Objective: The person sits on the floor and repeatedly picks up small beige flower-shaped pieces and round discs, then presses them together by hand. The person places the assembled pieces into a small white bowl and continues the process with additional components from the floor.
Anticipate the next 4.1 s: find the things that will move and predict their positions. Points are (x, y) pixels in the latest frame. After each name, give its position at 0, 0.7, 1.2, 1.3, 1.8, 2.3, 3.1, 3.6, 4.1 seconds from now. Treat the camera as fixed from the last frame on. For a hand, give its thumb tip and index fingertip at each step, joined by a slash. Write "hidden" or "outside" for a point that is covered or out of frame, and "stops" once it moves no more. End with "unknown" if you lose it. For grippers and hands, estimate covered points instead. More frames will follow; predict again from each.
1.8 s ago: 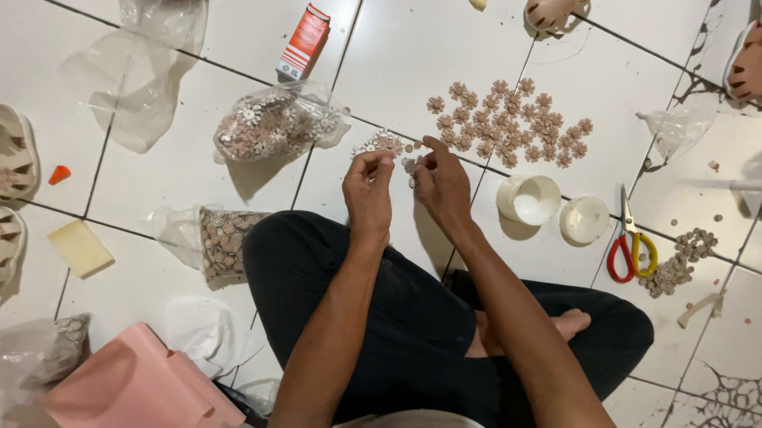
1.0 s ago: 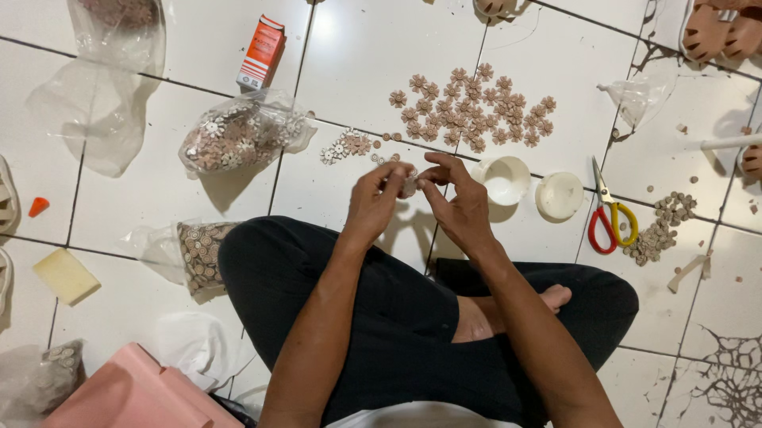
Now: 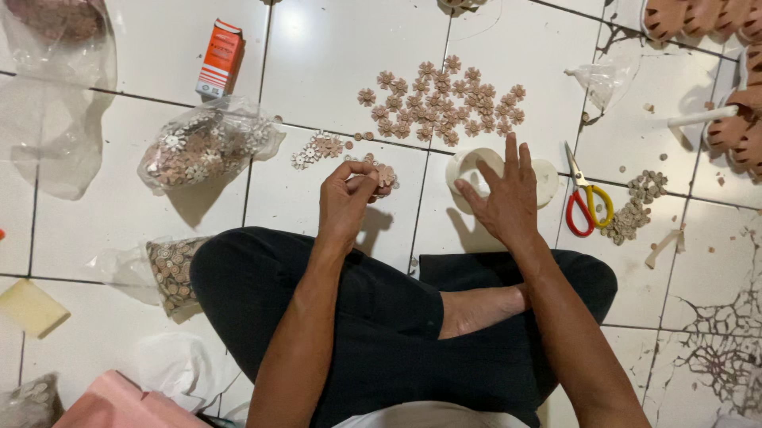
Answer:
beige flower-shaped piece: (381, 177) (384, 174) (390, 176) (391, 175) (391, 177) (392, 178) (369, 165) (385, 172) (387, 173)
left hand: (376, 176)/(378, 172) (373, 173)/(381, 166) (381, 174)/(388, 168) (383, 174)/(391, 169) (384, 176)/(394, 171) (386, 176)/(394, 172) (359, 165)/(368, 161) (376, 170)/(384, 166) (382, 173)/(391, 168)
right hand: (456, 181)/(476, 160) (460, 189)/(478, 192) (403, 195)/(396, 176) (400, 194)/(394, 177) (402, 198)/(393, 175) (403, 197)/(397, 178) (390, 182)/(392, 156) (408, 177)/(425, 153) (394, 183)/(407, 161)

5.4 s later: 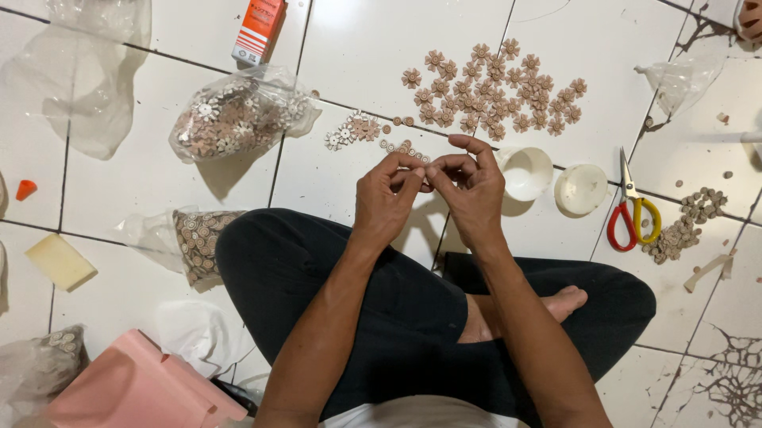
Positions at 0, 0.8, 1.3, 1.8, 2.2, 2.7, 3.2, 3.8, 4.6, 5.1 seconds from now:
beige flower-shaped piece: (425, 176) (431, 179) (435, 147) (452, 72) hidden hidden hidden hidden hidden hidden
left hand: (422, 171)/(424, 169) (430, 175)/(431, 177) (425, 174)/(409, 152) (406, 164)/(409, 161) (355, 150)/(361, 151) (338, 149)/(351, 154) (408, 160)/(406, 154) (389, 151)/(391, 150) (404, 153)/(409, 152) (407, 156)/(418, 157)
right hand: (429, 169)/(448, 139) (439, 174)/(454, 142) (445, 137)/(463, 109) (450, 65)/(459, 25) (406, 139)/(396, 98) (365, 126)/(378, 80) (411, 161)/(426, 126) (481, 182)/(510, 158) (454, 196)/(460, 175) (420, 181)/(419, 163)

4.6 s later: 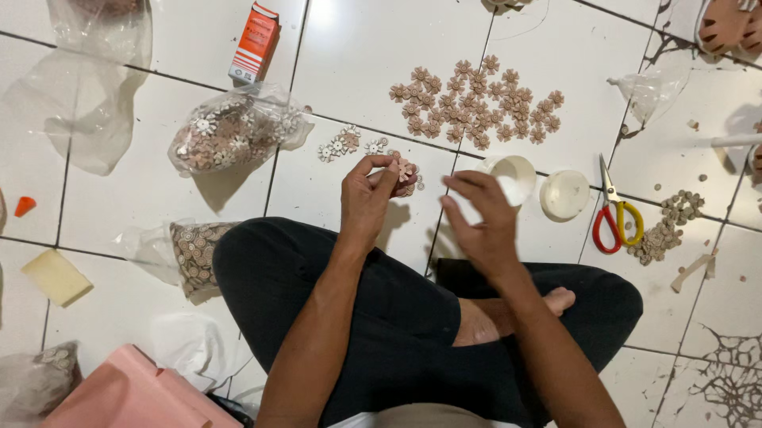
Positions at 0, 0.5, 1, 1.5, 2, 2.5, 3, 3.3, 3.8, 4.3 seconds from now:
beige flower-shaped piece: (404, 170) (403, 173) (404, 174) (407, 172) (405, 169) (406, 171) (407, 168) (406, 170) (388, 162) (395, 164)
left hand: (395, 164)/(400, 163) (398, 166)/(408, 168) (399, 167)/(409, 172) (395, 163)/(406, 168) (395, 162)/(403, 167) (395, 163)/(403, 164) (401, 166)/(407, 168) (402, 167)/(407, 168) (375, 159)/(384, 161) (383, 160)/(391, 163)
right hand: (445, 203)/(450, 183) (411, 190)/(410, 172) (413, 193)/(409, 172) (494, 185)/(521, 175) (491, 197)/(503, 198) (495, 190)/(506, 187) (411, 190)/(410, 168) (414, 190)/(409, 167) (430, 189)/(439, 162) (421, 187)/(428, 164)

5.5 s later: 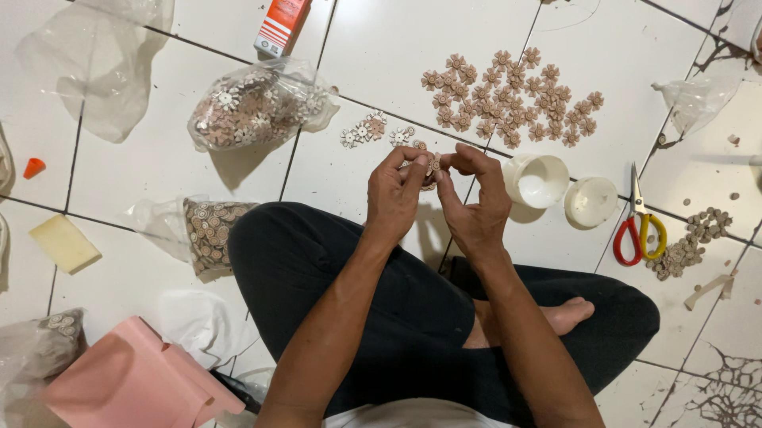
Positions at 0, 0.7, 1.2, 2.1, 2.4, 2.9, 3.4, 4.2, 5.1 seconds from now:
beige flower-shaped piece: (430, 164) (437, 165) (437, 171) (439, 177) (437, 174) (442, 184) (477, 137) hidden hidden
beige flower-shaped piece: (400, 138) (400, 138) (400, 138) (400, 138) (400, 138) (400, 138) (400, 138) (400, 138) (433, 171)
left hand: (425, 158)/(432, 160) (416, 153)/(433, 159) (424, 158)/(440, 165) (433, 175)/(430, 174) (431, 165)/(435, 173) (442, 174)/(441, 180) (431, 169)/(425, 159) (356, 145)/(361, 149) (431, 176)/(435, 161)
right hand: (441, 173)/(463, 147) (459, 167)/(481, 138) (451, 165)/(471, 136) (444, 175)/(465, 143) (452, 172)/(476, 135) (447, 182)/(471, 147) (486, 134)/(507, 99) (422, 167)/(436, 131) (450, 171)/(470, 141)

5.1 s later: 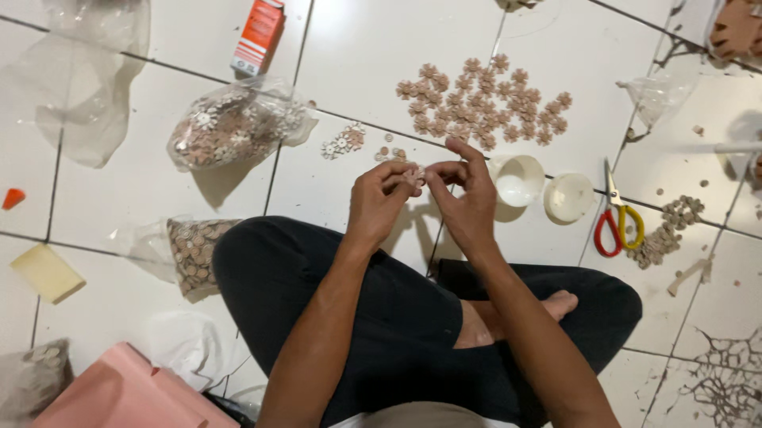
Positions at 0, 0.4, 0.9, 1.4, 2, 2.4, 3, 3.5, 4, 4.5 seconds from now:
beige flower-shaped piece: (416, 177) (393, 174) (400, 166) (415, 168) (421, 171) (422, 173) (417, 172) (402, 159) (411, 163) (418, 166)
left hand: (414, 183)/(418, 167) (395, 169)/(402, 164) (395, 165)/(399, 159) (406, 163)/(415, 162) (414, 168)/(423, 168) (412, 168)/(420, 168) (405, 173)/(413, 172) (388, 155)/(402, 160) (399, 159)/(410, 161) (405, 162)/(415, 162)
right hand: (432, 176)/(449, 146) (480, 186)/(504, 162) (482, 186)/(503, 182) (454, 203)/(457, 185) (427, 188)/(424, 167) (423, 189)/(430, 172) (427, 191)/(438, 175) (416, 189)/(420, 162) (454, 182)/(473, 162) (452, 173)/(473, 151)

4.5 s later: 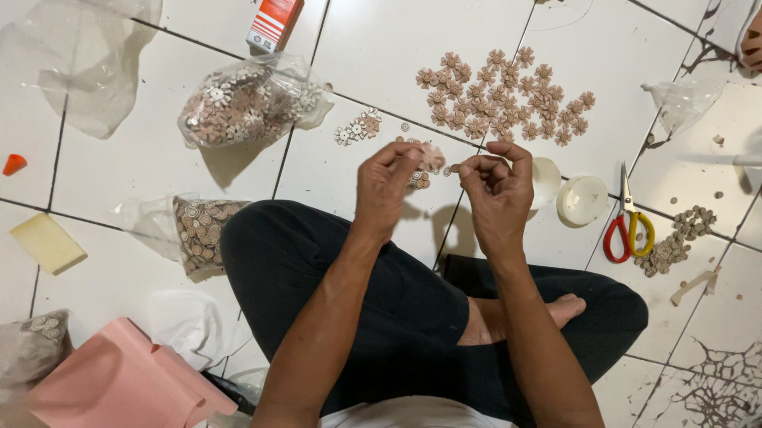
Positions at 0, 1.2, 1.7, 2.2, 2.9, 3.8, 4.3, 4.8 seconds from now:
beige flower-shaped piece: (431, 158) (447, 172) (442, 173) (446, 173) (445, 179) (444, 182) stops
small round beige disc: (455, 169) (449, 173) (447, 174) (446, 174) hidden (444, 182) hidden hidden
left hand: (418, 153)/(428, 154) (437, 167)/(446, 167) (437, 168)/(446, 171) (433, 166)/(444, 167) (441, 176)/(443, 173) (435, 174)/(437, 173) stops
right hand: (465, 167)/(488, 147) (459, 180)/(479, 162) (449, 180)/(468, 158) (469, 174)/(489, 149) (456, 176)/(481, 148) (458, 176)/(480, 145) (457, 178)/(479, 150) (447, 183)/(473, 151)

